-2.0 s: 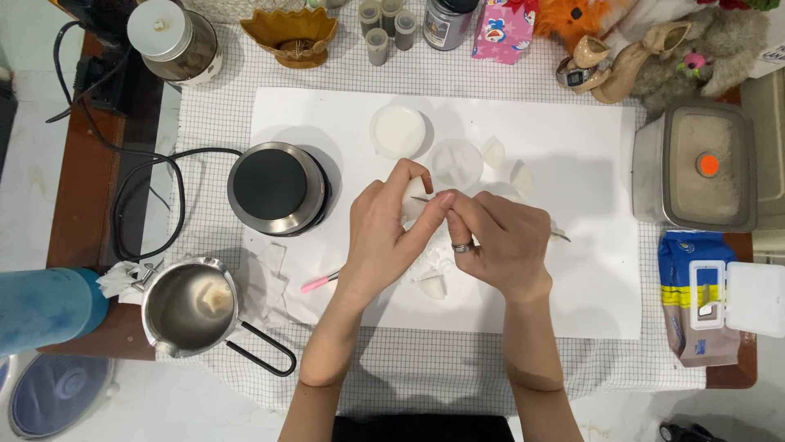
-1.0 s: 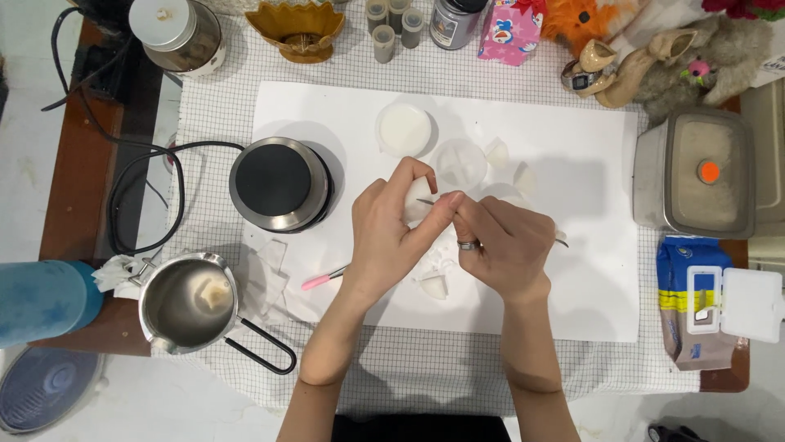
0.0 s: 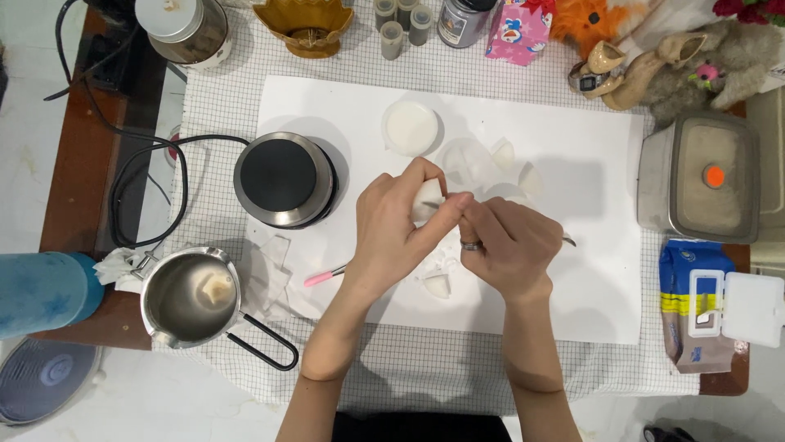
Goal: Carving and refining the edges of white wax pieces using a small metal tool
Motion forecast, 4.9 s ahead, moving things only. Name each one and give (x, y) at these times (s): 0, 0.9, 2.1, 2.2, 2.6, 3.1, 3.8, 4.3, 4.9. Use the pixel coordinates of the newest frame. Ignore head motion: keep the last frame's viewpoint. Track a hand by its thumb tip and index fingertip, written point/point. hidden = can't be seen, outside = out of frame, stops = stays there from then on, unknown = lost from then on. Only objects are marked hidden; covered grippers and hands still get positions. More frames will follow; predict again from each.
white wax piece: (427, 200) (414, 190) (434, 195) (432, 197) (434, 204) (439, 198) (430, 194) (428, 183) (440, 190)
thin metal carving tool: (499, 222) (485, 221) (505, 226) (506, 225) (511, 222) (518, 224) (511, 218) (505, 216) (502, 216)
left hand: (465, 200)/(440, 197) (450, 191)/(427, 174) (470, 200)/(446, 185) (475, 202)/(450, 188) (474, 200)/(447, 193) (473, 208)/(453, 193) (474, 202)/(437, 183) (464, 189)/(434, 166) (466, 197)/(452, 191)
right hand: (478, 202)/(470, 226) (455, 208)/(449, 217) (479, 208)/(470, 230) (485, 210)/(468, 222) (480, 205)/(466, 216) (482, 210)/(471, 224) (483, 202)/(478, 226) (470, 205)/(461, 219) (469, 198)/(458, 205)

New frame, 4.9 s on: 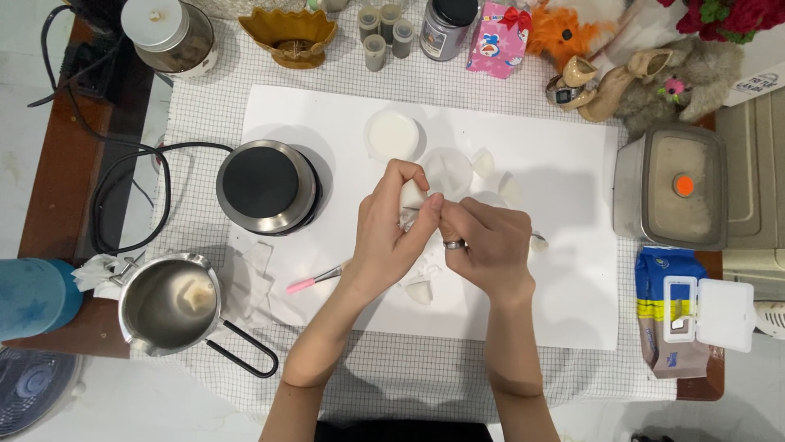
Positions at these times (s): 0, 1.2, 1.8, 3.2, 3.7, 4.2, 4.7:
white wax piece: (412, 198) (412, 208) (428, 210) (409, 207) (427, 228) (426, 224) (409, 213)
thin metal carving tool: (473, 223) (483, 230) (500, 222) (477, 235) (505, 251) (514, 234) (486, 232)
left hand: (436, 205)/(424, 199) (439, 211)/(424, 211) (434, 229)/(434, 184) (436, 198)/(441, 197) (451, 232)/(460, 229) (475, 237)/(469, 206) (457, 224)/(441, 201)
right hand: (442, 206)/(432, 212) (465, 218)/(441, 229) (466, 207)/(455, 212) (443, 220)/(437, 224) (464, 242)/(457, 257) (473, 219)/(468, 226) (456, 220)/(439, 225)

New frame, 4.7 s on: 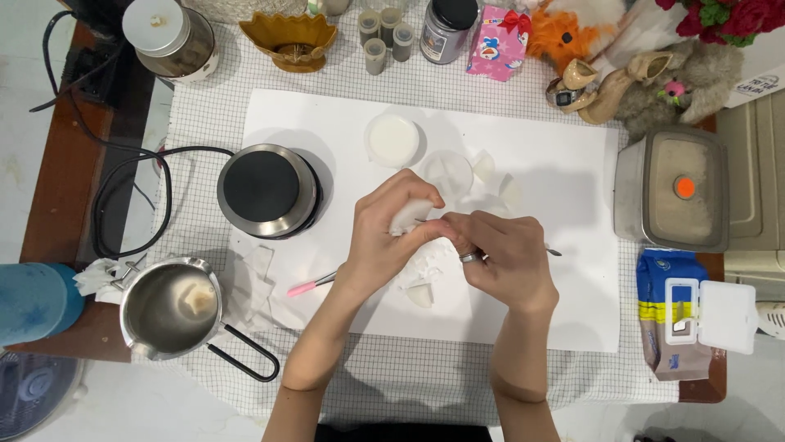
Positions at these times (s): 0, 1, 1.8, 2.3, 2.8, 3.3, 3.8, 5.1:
white wax piece: (411, 216) (416, 210) (413, 208) (415, 220) (428, 218) (400, 261) hidden (425, 293)
thin metal carving tool: (488, 235) (485, 233) (475, 243) (510, 241) (502, 249) (504, 293) (494, 301) (523, 324)
left hand: (459, 227)/(443, 204) (449, 216)/(438, 182) (437, 220)/(425, 179) (453, 237)/(435, 187) (425, 233)/(450, 188) (419, 266)/(411, 237) (441, 290)/(445, 286) (439, 301)/(439, 278)
right hand: (458, 223)/(440, 228) (453, 217)/(443, 229) (435, 232)/(426, 231) (461, 229)/(462, 231) (457, 233)/(451, 245) (456, 280)/(464, 291) (446, 291)/(458, 300) (430, 309)/(428, 284)

